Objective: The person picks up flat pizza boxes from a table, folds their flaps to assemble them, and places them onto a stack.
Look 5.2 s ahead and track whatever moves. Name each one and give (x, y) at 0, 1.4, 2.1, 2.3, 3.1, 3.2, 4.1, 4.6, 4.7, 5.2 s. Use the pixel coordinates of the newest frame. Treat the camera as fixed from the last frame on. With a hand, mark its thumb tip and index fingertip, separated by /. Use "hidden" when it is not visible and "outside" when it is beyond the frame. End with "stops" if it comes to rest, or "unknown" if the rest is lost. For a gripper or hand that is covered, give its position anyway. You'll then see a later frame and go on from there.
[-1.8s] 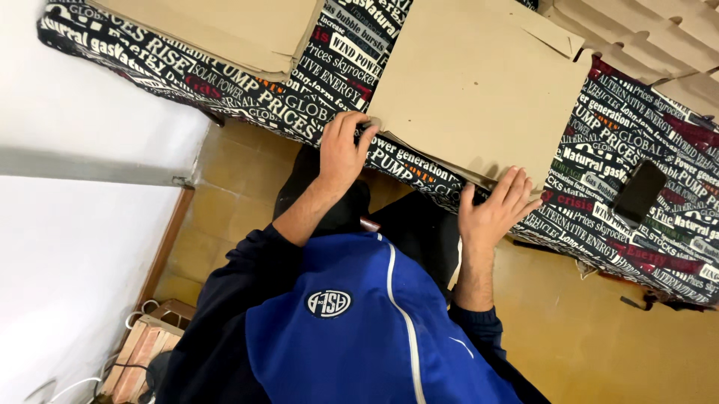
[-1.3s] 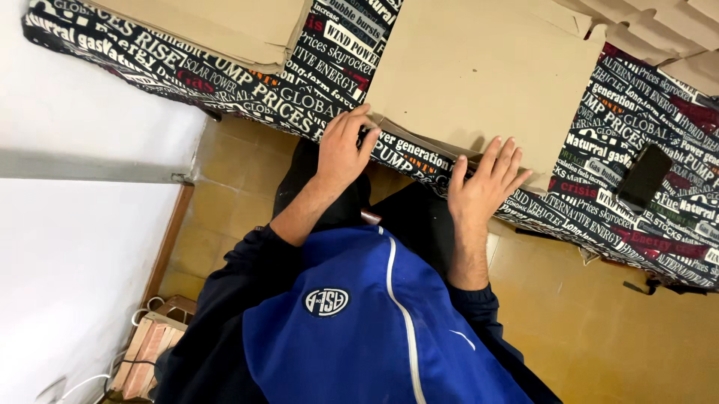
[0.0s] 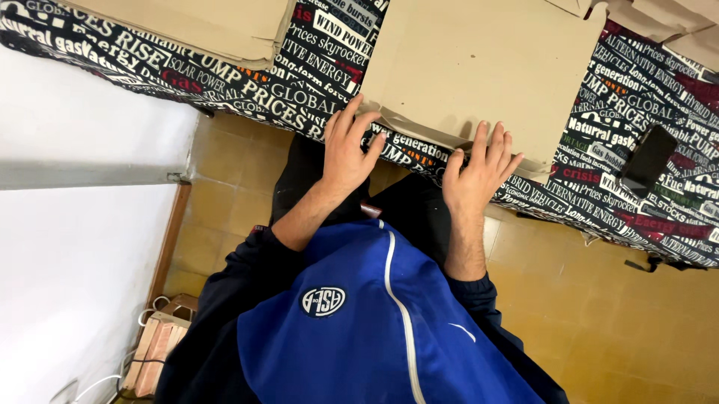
brown cardboard pizza box: (472, 58) (480, 63) (482, 65) (483, 63) (485, 67) (484, 66) (494, 71) (495, 74) stops
left hand: (385, 135)/(377, 116) (369, 137)/(363, 102) (382, 120)/(381, 112) (384, 122)/(384, 118) (370, 120)/(374, 110) (356, 114)/(360, 102) (454, 188)/(469, 175) (383, 150)/(384, 131) (386, 149)/(385, 127) (384, 155)/(380, 136)
right hand: (460, 152)/(483, 124) (462, 151)/(486, 125) (462, 150)/(485, 126) (460, 150)/(484, 126) (413, 139)/(423, 121) (400, 137)/(402, 125) (482, 180)/(491, 164) (456, 171)/(476, 150) stops

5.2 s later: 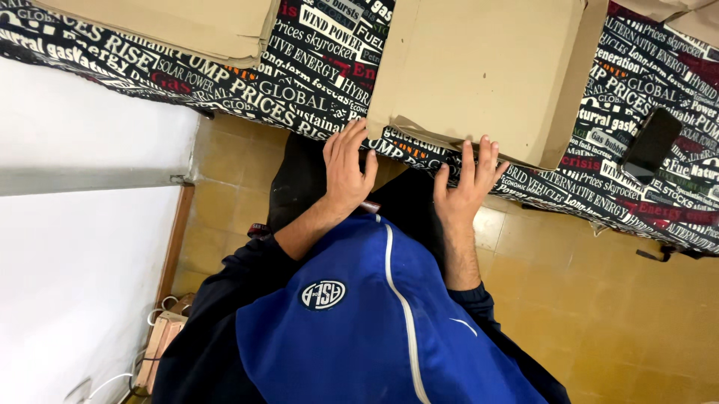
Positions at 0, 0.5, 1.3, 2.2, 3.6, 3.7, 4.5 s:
brown cardboard pizza box: (483, 64) (484, 66) (491, 70) (487, 72) (471, 72) (439, 75) (465, 52)
left hand: (373, 149)/(368, 130) (383, 149)/(370, 117) (411, 150)/(410, 119) (375, 130)/(377, 115) (335, 107)/(338, 89) (326, 105)/(328, 78) (399, 159)/(413, 153)
right hand: (447, 162)/(466, 141) (445, 163)/(466, 141) (445, 163)/(467, 141) (446, 163)/(467, 142) (367, 150)/(375, 145) (356, 178)/(363, 173) (437, 163)/(452, 142)

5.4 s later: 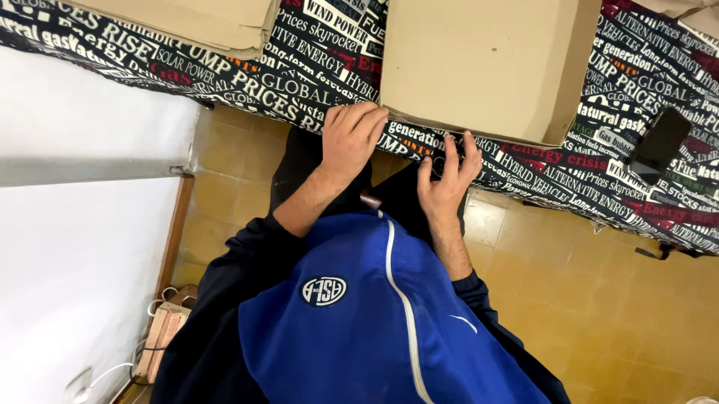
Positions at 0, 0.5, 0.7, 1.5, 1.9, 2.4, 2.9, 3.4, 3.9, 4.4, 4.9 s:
brown cardboard pizza box: (483, 54) (482, 56) (484, 53) (489, 62) (488, 65) (484, 65) (494, 66) (486, 65) (493, 66) stops
left hand: (387, 118)/(387, 110) (367, 112)/(370, 101) (344, 102)/(347, 87) (432, 187)/(444, 181) (376, 141)/(383, 120) (369, 144)/(369, 118) (397, 146)/(407, 121) (368, 144)/(367, 120) (384, 127)/(381, 117) (394, 134)/(397, 126) (415, 145)/(390, 124)
right hand: (429, 156)/(447, 136) (414, 151)/(437, 125) (389, 140)/(404, 111) (463, 185)/(477, 165) (435, 172)/(451, 151) (434, 167)/(451, 147) (434, 167)/(451, 148) (434, 166)/(452, 145) (436, 166)/(455, 144) (437, 166)/(454, 145) (446, 164)/(450, 151)

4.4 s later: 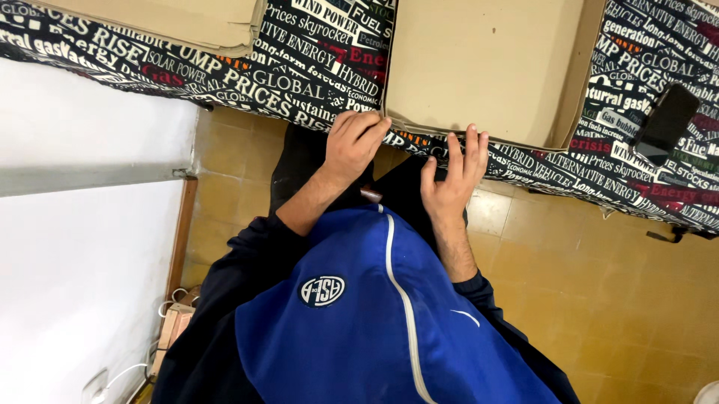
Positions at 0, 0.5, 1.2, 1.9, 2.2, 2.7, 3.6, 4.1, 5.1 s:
brown cardboard pizza box: (489, 54) (488, 54) (485, 46) (511, 50) (564, 53) (504, 48) (499, 33) (553, 23) outside
left hand: (389, 125)/(391, 117) (410, 136)/(383, 115) (399, 128)/(380, 103) (400, 130)/(386, 104) (403, 151)/(379, 100) (406, 142)/(394, 107) (409, 111)/(403, 75) (404, 136)/(396, 103) (370, 87)/(372, 72)
right hand: (434, 156)/(450, 134) (443, 153)/(447, 141) (407, 122)/(406, 115) (631, 72)/(644, 64) (658, 173)/(687, 132) (569, 167)/(556, 156) (516, 143)/(552, 121) (557, 128)/(596, 130) outside

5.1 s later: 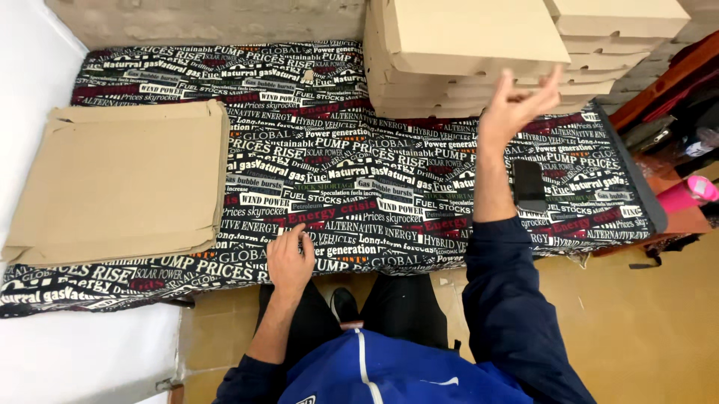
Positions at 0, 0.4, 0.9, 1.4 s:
brown cardboard pizza box: (472, 22) (470, 3) (478, 2) hidden
right hand: (508, 69)/(555, 64) (438, 32)/(453, 16) (454, 24)/(467, 4) (509, 179)/(545, 171)

